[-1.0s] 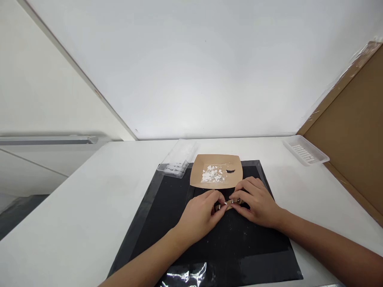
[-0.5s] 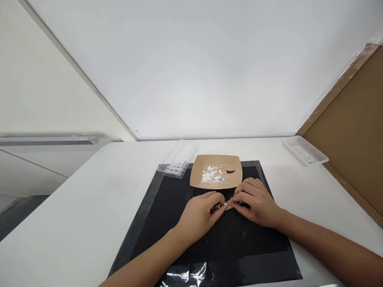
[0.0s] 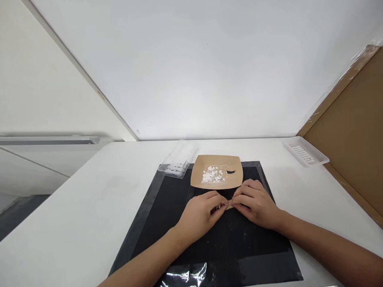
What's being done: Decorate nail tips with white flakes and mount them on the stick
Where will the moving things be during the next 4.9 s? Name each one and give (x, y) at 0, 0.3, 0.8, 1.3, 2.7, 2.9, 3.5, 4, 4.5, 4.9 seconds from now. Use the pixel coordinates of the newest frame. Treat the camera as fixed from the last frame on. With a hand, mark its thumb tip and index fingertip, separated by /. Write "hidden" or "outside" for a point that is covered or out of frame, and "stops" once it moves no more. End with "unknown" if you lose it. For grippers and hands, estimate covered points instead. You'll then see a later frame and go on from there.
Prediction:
left hand: (226, 205)/(227, 206) (227, 205)/(228, 208) (225, 205)/(226, 207) (225, 205)/(223, 207) (222, 207)/(219, 208) (223, 207)/(219, 208) (224, 207)/(213, 212) (224, 207)/(217, 211) stops
right hand: (234, 203)/(234, 205) (235, 202)/(234, 205) (234, 202)/(236, 205) (235, 201)/(236, 201) (237, 198)/(239, 194) (237, 201)/(240, 194) (243, 197)/(250, 198) (242, 195)/(245, 193) stops

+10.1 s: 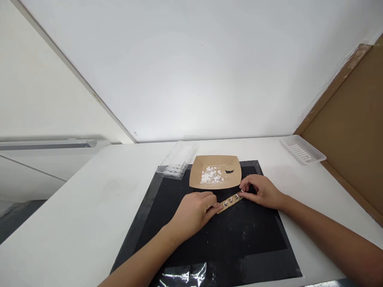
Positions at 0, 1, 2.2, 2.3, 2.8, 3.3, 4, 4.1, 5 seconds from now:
small metal nail stand: hidden hidden hidden hidden (219, 207) (219, 207) (215, 199) stops
left hand: (220, 204)/(214, 211) (220, 206)/(217, 207) (221, 206)/(215, 209) (221, 205)/(216, 209) (218, 203)/(215, 206) (219, 200)/(215, 203) (204, 180)/(202, 191) (202, 179)/(201, 191) (209, 183)/(207, 185)

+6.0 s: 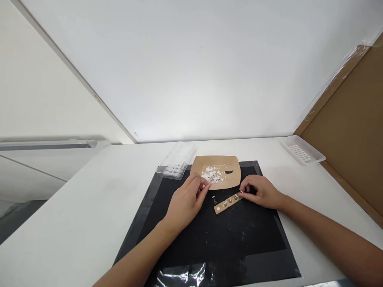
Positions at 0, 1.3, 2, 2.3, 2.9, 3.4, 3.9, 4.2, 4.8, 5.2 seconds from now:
left hand: (208, 184)/(207, 187) (205, 180)/(201, 185) (205, 182)/(204, 185) (204, 182)/(204, 184) (223, 211)/(220, 201) (222, 213)/(220, 205) (219, 206)/(216, 202) (209, 199)/(208, 200) (212, 203)/(213, 202) (211, 203)/(213, 205)

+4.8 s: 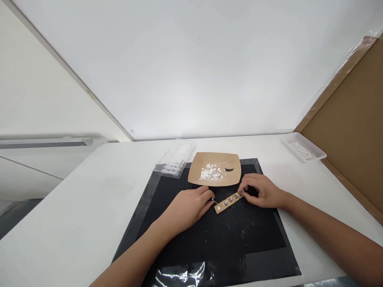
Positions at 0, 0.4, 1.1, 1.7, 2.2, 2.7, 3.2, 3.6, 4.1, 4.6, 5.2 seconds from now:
left hand: (211, 201)/(212, 200) (211, 202)/(212, 204) (217, 208)/(217, 210) (216, 207)/(221, 210) (220, 208)/(220, 209) (217, 207)/(221, 209) (216, 207)/(219, 210) (215, 206)/(218, 210) (223, 208)/(224, 202) (225, 201)/(226, 202) (222, 204)/(224, 205)

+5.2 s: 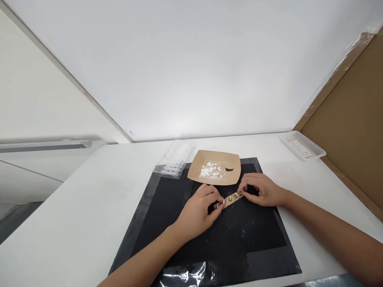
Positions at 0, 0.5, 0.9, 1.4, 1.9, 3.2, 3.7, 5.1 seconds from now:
right hand: (243, 193)/(239, 194) (243, 193)/(240, 193) (243, 194)/(240, 192) (241, 196)/(237, 190) (237, 196)/(235, 193) (229, 199)/(231, 195) (230, 199)/(230, 195) (242, 199)/(235, 193)

